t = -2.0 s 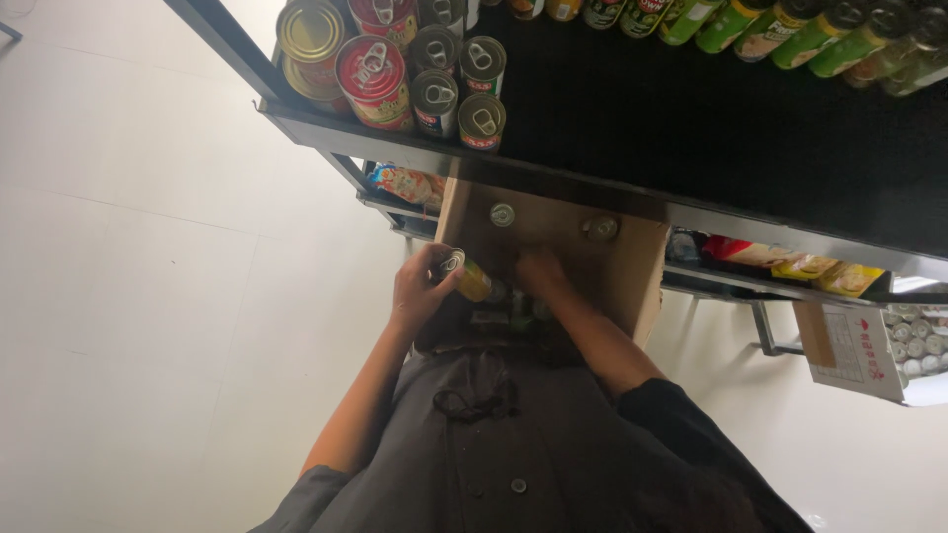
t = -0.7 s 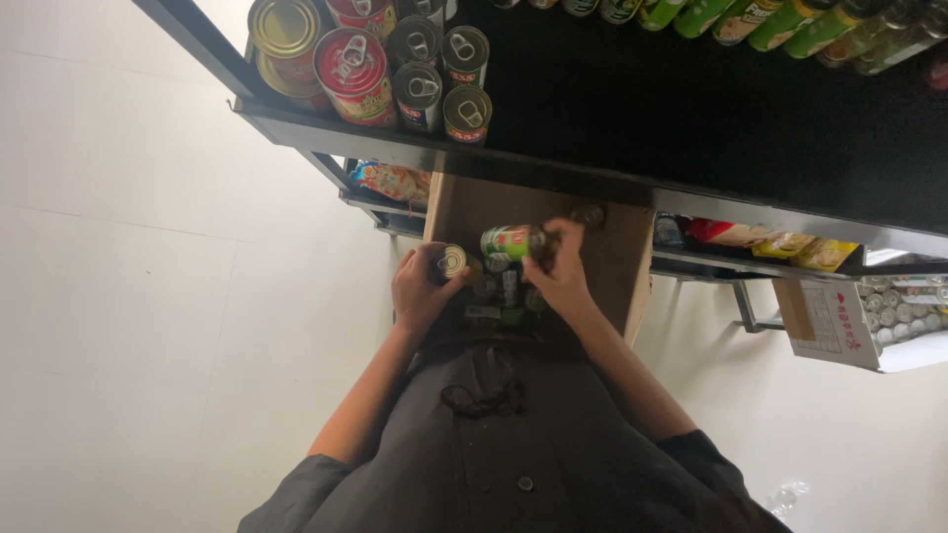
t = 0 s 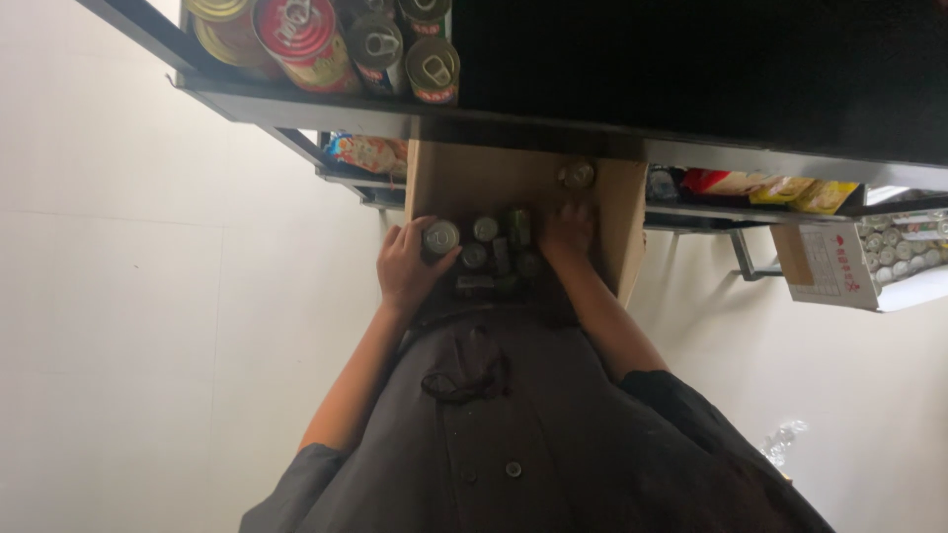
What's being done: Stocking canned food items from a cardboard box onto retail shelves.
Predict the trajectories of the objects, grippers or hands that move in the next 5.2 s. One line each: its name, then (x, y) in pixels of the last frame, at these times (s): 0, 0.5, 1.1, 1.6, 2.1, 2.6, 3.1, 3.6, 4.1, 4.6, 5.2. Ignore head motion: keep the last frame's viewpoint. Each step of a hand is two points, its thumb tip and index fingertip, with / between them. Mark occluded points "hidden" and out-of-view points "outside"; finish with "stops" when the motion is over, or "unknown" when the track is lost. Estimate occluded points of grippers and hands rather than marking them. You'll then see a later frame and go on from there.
yellow-green can: (438, 238) (438, 243) (435, 268) (435, 267) (435, 250) (417, 243) (417, 228) (383, 215) (403, 217) (386, 206) (392, 216)
green sardine can: (536, 223) (560, 231) stops
white and green can: (474, 283) hidden hidden hidden hidden (504, 206) (465, 208) (423, 195) (439, 206) (437, 164) (426, 67)
small red-label pull-tab can: (432, 71) (432, 71) (432, 71) (432, 71) (432, 71) (432, 71) (432, 71) (432, 71) (412, 12) outside outside
left hand: (456, 247)/(431, 220) (452, 252)/(423, 223) (445, 277)/(414, 246) (444, 276)/(411, 247) (446, 261)/(415, 233) (382, 225)/(392, 203) (426, 211)/(413, 167) (404, 213)/(372, 188) (425, 220)/(393, 201) (407, 203)/(369, 164) (399, 211)/(370, 189)
right hand: (548, 234)/(553, 211) (489, 281)/(467, 262) (454, 274)/(438, 246) (446, 280)/(435, 261) (459, 288)/(446, 274) (527, 226)/(537, 214) (496, 236)/(507, 227) (441, 108)/(469, 42) (421, 44)/outside (448, 202)/(433, 137) (440, 99)/(453, 40)

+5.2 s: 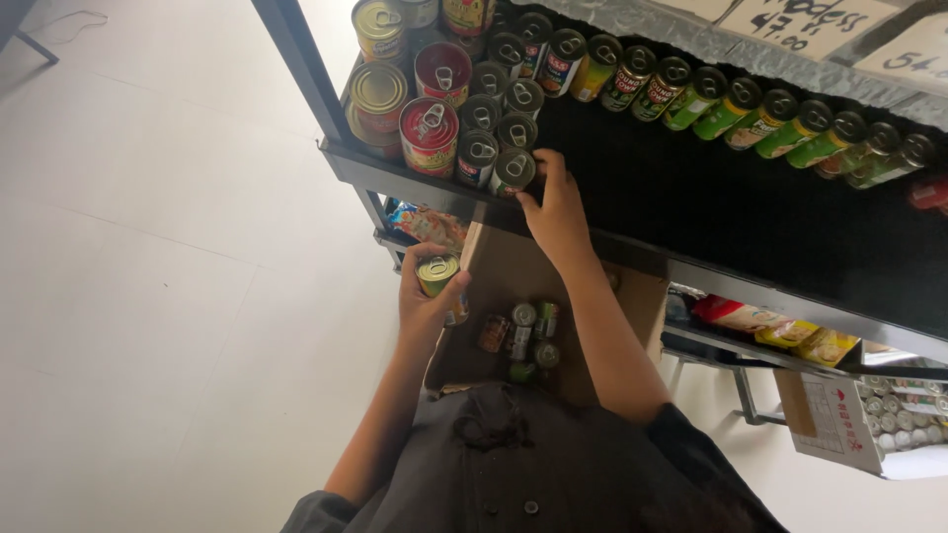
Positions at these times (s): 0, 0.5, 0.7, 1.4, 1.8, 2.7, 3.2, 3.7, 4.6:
yellow-green can: (441, 283) (482, 256) (486, 236) (539, 170) (508, 175) stops
white and green can: (512, 172) (513, 139) stops
left hand: (464, 276)/(442, 254) (513, 264)/(486, 230) (516, 250)/(491, 202) (487, 217)/(480, 201) (475, 255)/(467, 243) (489, 352)/(484, 343) (481, 376)/(472, 375) (481, 393)/(475, 390) (477, 349)/(465, 330)
right hand: (513, 197)/(534, 157) (501, 160)/(531, 144) (514, 165)/(538, 145) (512, 187)/(554, 145) (491, 189)/(522, 185) (539, 340)/(545, 331) (542, 361)/(533, 340) (532, 354)/(538, 341) (531, 312)/(518, 311)

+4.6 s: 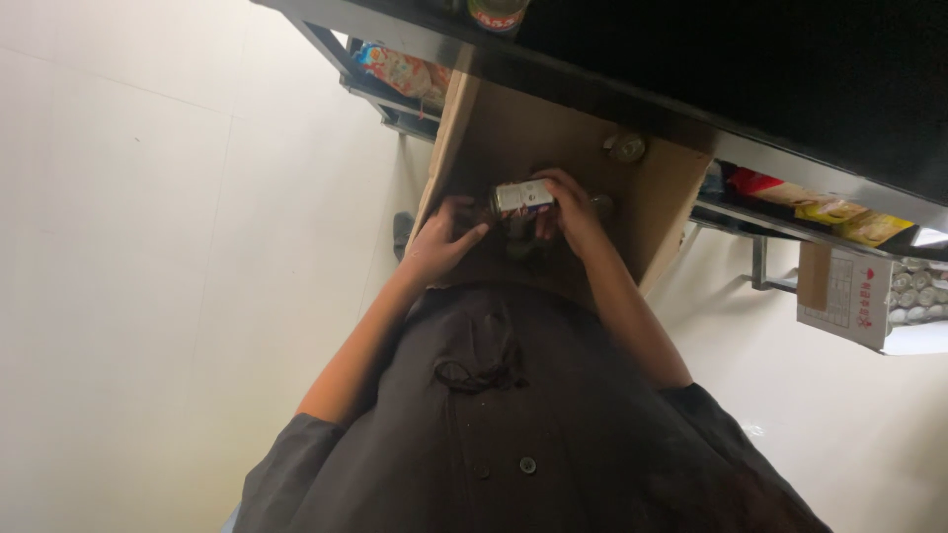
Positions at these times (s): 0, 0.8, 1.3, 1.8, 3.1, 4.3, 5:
blue and white tuna can: (523, 197) (508, 171) (480, 188) (483, 143) (605, 12) outside outside
orange and white can: hidden hidden hidden (622, 95) outside stops
white-label pull-tab can: (529, 212) (529, 212) (529, 212) (529, 212) (529, 212) (527, 200) (526, 188)
left hand: (481, 228)/(468, 202) (473, 172)/(503, 186) (451, 187)/(487, 198) (450, 147)/(485, 155) (502, 141)/(522, 107) (493, 207)/(503, 205) (498, 206)/(505, 206)
right hand: (548, 181)/(533, 178) (490, 214)/(481, 193) (495, 200)/(494, 183) (639, 107)/(668, 67) (585, 39)/outside (532, 204)/(531, 189) (514, 206)/(520, 164)

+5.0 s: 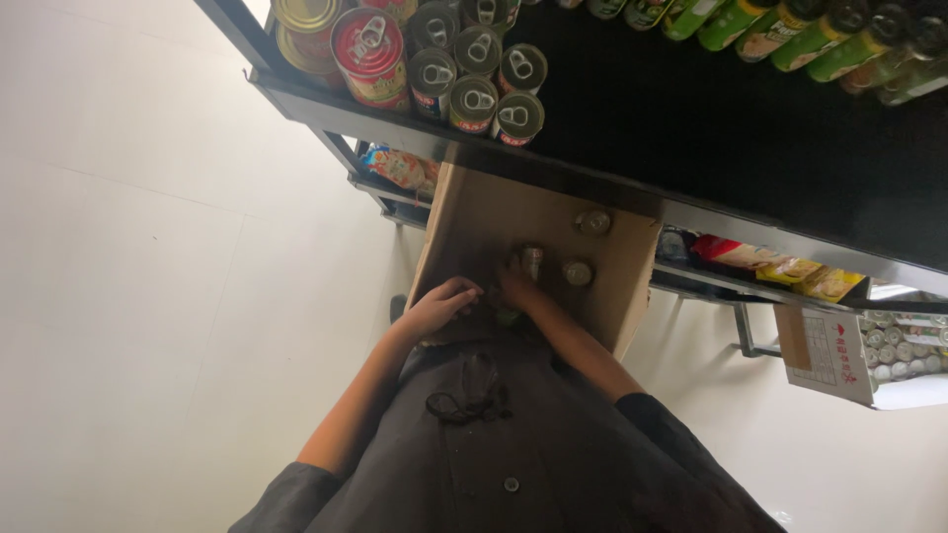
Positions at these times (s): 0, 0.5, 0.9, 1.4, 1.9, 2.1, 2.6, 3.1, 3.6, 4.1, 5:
blue and white tuna can: (517, 120) (517, 120) (522, 110) (524, 62) (512, 63) stops
orange and white can: (521, 70) (521, 70) (527, 64) (534, 18) (529, 11) stops
white-label pull-tab can: (498, 278) (488, 264) (472, 261) (459, 264) (437, 208) (519, 141) (515, 109) (511, 91) stops
green sardine can: (534, 308) (534, 308) (534, 308) (534, 308) (534, 308) (534, 308) (534, 308) (534, 308) (534, 308) (526, 293) (467, 285)
dark green printed can: (530, 265) (505, 267) (481, 270) stops
left hand: (473, 293)/(480, 293) (496, 284)/(479, 221) (488, 261)/(481, 208) (488, 253)/(480, 200) (490, 192)/(452, 120) (497, 165)/(460, 74) (493, 178)/(493, 147) (481, 197)/(489, 158) (473, 320)/(473, 310) (463, 340)/(456, 337) (477, 310)/(459, 274)
right hand: (493, 294)/(496, 256) (477, 269)/(488, 234) (505, 134)/(553, 51) (514, 78)/(559, 3) (473, 205)/(478, 139) (512, 145)/(545, 98) (512, 125)/(541, 98) (529, 129)/(551, 91) (520, 294)/(527, 275) (514, 279)/(535, 260) (480, 284)/(475, 283)

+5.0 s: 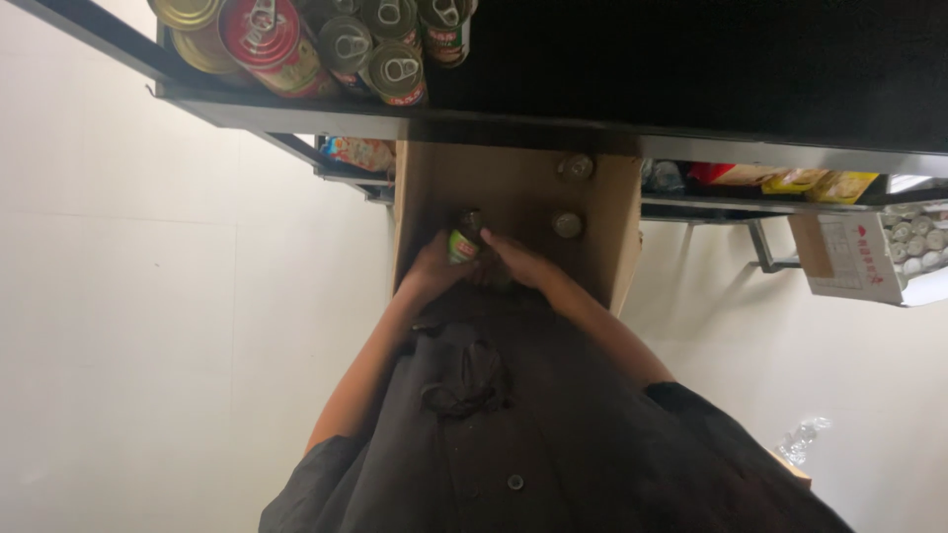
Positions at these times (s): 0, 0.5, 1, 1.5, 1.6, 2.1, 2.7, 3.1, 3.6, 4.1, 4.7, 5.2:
green sardine can: (464, 246) (451, 242) (422, 233) (425, 233) (418, 239) (414, 254) (423, 250) (437, 225) (535, 137) (519, 22) outside outside
green sardine can: (504, 273) (499, 272) (504, 217) (521, 104) (527, 69) (501, 77) (465, 73) (396, 60) stops
left hand: (479, 270)/(455, 236) (464, 257)/(442, 240) (407, 208)/(438, 212) (410, 193)/(446, 196) (409, 197)/(440, 201) (423, 216)/(440, 206) (433, 214)/(452, 206) (408, 171)/(471, 179) (459, 147)/(472, 164) (484, 84)/(481, 48) (465, 78)/(461, 34) (451, 75)/(443, 31)
right hand: (480, 242)/(475, 242) (480, 227)/(470, 232) (519, 214)/(490, 219) (553, 76)/(543, 46) (518, 67)/(553, 21) (503, 86)/(532, 19) (500, 88)/(523, 46) (462, 216)/(458, 176) (543, 145)/(561, 103) (529, 54)/(557, 28) (511, 7)/(514, 4) (494, 25)/outside

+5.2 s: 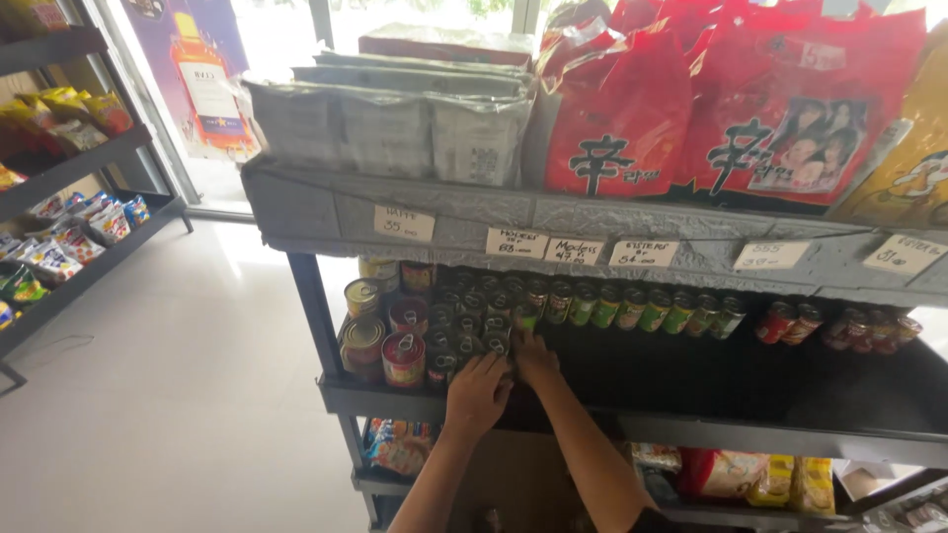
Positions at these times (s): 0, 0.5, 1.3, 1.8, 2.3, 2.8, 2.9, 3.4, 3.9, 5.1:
green sardine can: hidden hidden outside (542, 481) (537, 421) (534, 356) (530, 354) (523, 348) (521, 348) hidden
left hand: (507, 385)/(504, 362) (506, 440)/(511, 424) outside (514, 499)/(517, 488) (501, 425)/(538, 462) (524, 399)/(522, 385) (520, 398)/(519, 371) (513, 390)/(510, 359) (509, 389)/(507, 361) outside
right hand: (516, 369)/(515, 330) (538, 398)/(529, 388) outside/(555, 527) (555, 496)/(561, 459) (551, 427)/(560, 399) (525, 363)/(545, 358) (522, 360)/(539, 354) (541, 328)/(533, 327) (513, 349)/(533, 332) (564, 526)/(579, 489)

